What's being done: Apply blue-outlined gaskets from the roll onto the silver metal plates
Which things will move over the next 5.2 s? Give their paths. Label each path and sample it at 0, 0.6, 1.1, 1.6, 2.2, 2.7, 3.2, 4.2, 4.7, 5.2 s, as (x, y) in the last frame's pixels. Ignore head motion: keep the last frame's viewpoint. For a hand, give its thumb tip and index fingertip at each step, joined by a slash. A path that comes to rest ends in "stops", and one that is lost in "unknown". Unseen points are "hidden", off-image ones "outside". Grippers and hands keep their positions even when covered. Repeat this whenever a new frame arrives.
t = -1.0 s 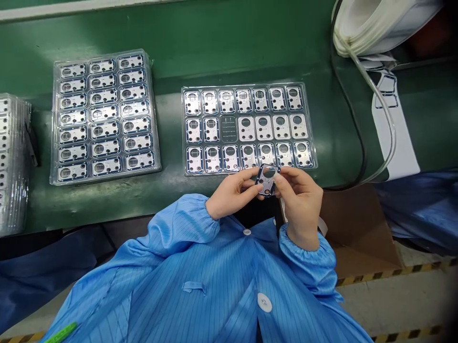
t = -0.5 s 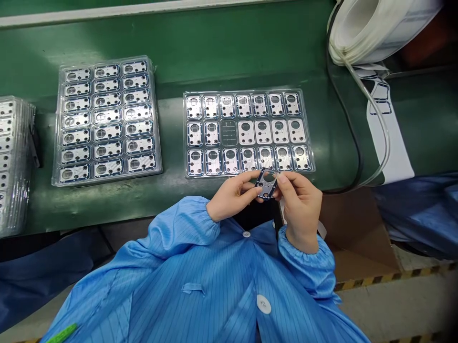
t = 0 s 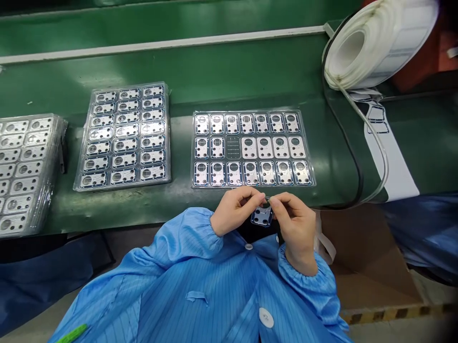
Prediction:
silver metal plate: (262, 213) (235, 143) stops
blue-outlined gasket: hidden hidden hidden (400, 201) (426, 206) (433, 202) (440, 201) (443, 212) hidden hidden
white gasket backing strip: (391, 162) (391, 162) (391, 162) (405, 165) (425, 171) (429, 156) (427, 156) (415, 164) (396, 164) (396, 164)
left hand: (265, 195)/(264, 207) (235, 131)/(236, 136) (252, 158)/(253, 150) (298, 235)/(301, 238) (385, 211)/(395, 183) (387, 202)/(401, 189) (389, 196)/(399, 193) (408, 217)/(398, 186) (366, 241)/(384, 217) (260, 181)/(260, 167)
right hand: (271, 199)/(268, 206) (304, 208)/(293, 206) (380, 216)/(358, 213) unknown

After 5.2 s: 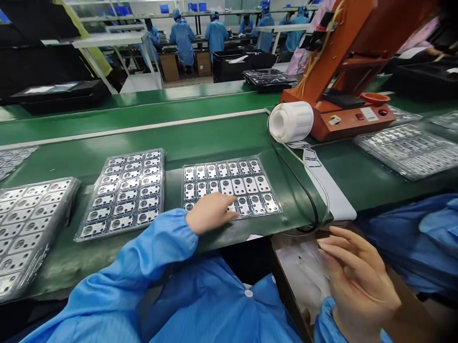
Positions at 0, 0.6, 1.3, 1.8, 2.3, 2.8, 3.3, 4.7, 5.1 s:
silver metal plate: (226, 187) (226, 187) (226, 187) (226, 187) (226, 187) (225, 180) (240, 220) (246, 226) (246, 226)
blue-outlined gasket: hidden (276, 236) (277, 230) (271, 229) (268, 228) (266, 229) (271, 225) (246, 224) (244, 224)
left hand: (237, 214)/(237, 203) (229, 194)/(227, 179) (230, 193)/(226, 176) (230, 194)/(228, 179) (230, 192)/(226, 181) (227, 178)/(227, 183) (240, 222)/(236, 220) (244, 224)/(250, 223) (243, 224)/(250, 223)
right hand: (317, 251)/(319, 248) (287, 244)/(286, 237) (286, 240)/(286, 236) (281, 238)/(280, 234) (279, 238)/(277, 234) (277, 238)/(275, 235) (275, 233)/(275, 233) (253, 235)/(253, 235) (253, 234)/(252, 236)

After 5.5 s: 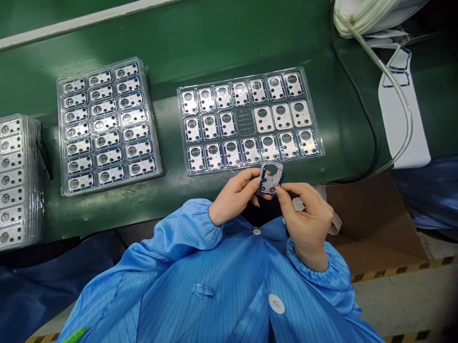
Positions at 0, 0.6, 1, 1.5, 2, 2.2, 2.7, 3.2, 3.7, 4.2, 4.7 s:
silver metal plate: (270, 178) (270, 179) (270, 177) (269, 175) (268, 174) (269, 175) (269, 176) (271, 178) (270, 193) (269, 204) (241, 114)
blue-outlined gasket: (272, 178) (270, 179) (270, 177) (269, 178) (269, 177) (269, 177) (269, 178) (271, 178) (270, 193) (269, 204) (242, 115)
left hand: (268, 177)/(274, 174) (267, 178)/(273, 176) (274, 186)/(270, 175) (270, 182)/(267, 174) (269, 182)/(266, 173) (269, 182)/(267, 174) (271, 182)/(267, 174) (273, 185)/(270, 175) (275, 185)/(271, 187) (281, 182)/(270, 194) (245, 98)/(244, 103)
right hand: (279, 189)/(277, 190) (277, 192)/(276, 189) (277, 192)/(276, 189) (281, 198)/(273, 185) (280, 197)/(275, 185) (279, 196)/(275, 184) (285, 192)/(276, 180) (288, 181)/(282, 174) (281, 182)/(282, 195) (281, 197)/(279, 207) (331, 198)/(316, 203)

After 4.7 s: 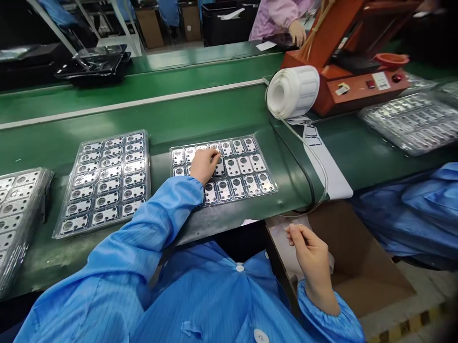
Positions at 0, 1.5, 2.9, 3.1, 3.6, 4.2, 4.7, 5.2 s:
blue-outlined gasket: hidden (357, 173) (346, 176) (343, 176) (366, 192) (341, 220) (280, 217) (278, 215)
white gasket backing strip: (328, 170) (336, 156) (331, 155) (329, 156) (335, 166) (335, 170) stops
left hand: (220, 155)/(220, 158) (340, 188)/(338, 163) (338, 180)/(343, 173) (338, 180)/(343, 174) (344, 200)/(337, 169) (256, 162)/(252, 154) (233, 173)/(230, 156) (236, 165)/(239, 157)
right hand: (290, 227)/(285, 234) (363, 179)/(358, 169) (368, 176)/(359, 180) (364, 177)/(358, 183) (397, 198)/(385, 203) (353, 235)/(356, 234) (295, 224)/(292, 224) (290, 223)/(289, 224)

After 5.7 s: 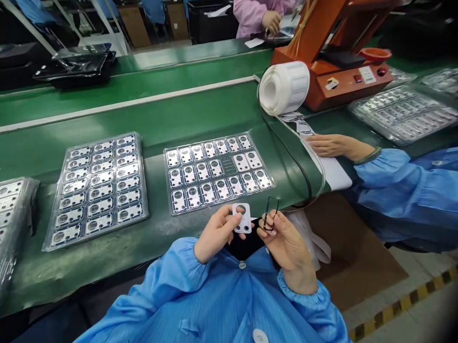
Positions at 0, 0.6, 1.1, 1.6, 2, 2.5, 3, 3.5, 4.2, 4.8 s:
blue-outlined gasket: (270, 214) (250, 219) (249, 218) (247, 216) (246, 215) stops
right hand: (272, 217)/(272, 224) (258, 224)/(257, 226) (255, 223)/(257, 222) (253, 222)/(253, 222) (252, 223)/(253, 223) (253, 223)/(252, 223) (252, 222)/(251, 224) (251, 222)/(248, 223) (252, 223)/(249, 223) (256, 226)/(248, 221)

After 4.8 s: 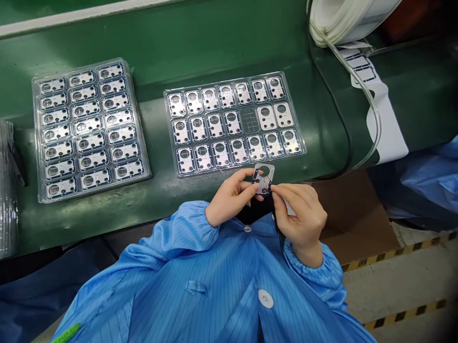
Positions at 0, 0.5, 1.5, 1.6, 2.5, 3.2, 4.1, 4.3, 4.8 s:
silver metal plate: (262, 179) (261, 179) (265, 182) (265, 182) (265, 182) (264, 183) (263, 187) stops
left hand: (265, 185)/(263, 173) (264, 184)/(262, 173) (263, 188)/(264, 175) (263, 188)/(264, 175) (265, 188)/(265, 175) (265, 188)/(264, 176) (263, 190)/(264, 177) (261, 191)/(265, 178) (262, 194)/(267, 181)
right hand: (275, 196)/(268, 190) (279, 195)/(268, 183) (276, 180)/(276, 180) (276, 179)/(276, 180) (275, 180)/(278, 177) (272, 178)/(270, 183) (267, 175)/(263, 167) (267, 174)/(263, 166) (273, 177)/(271, 180)

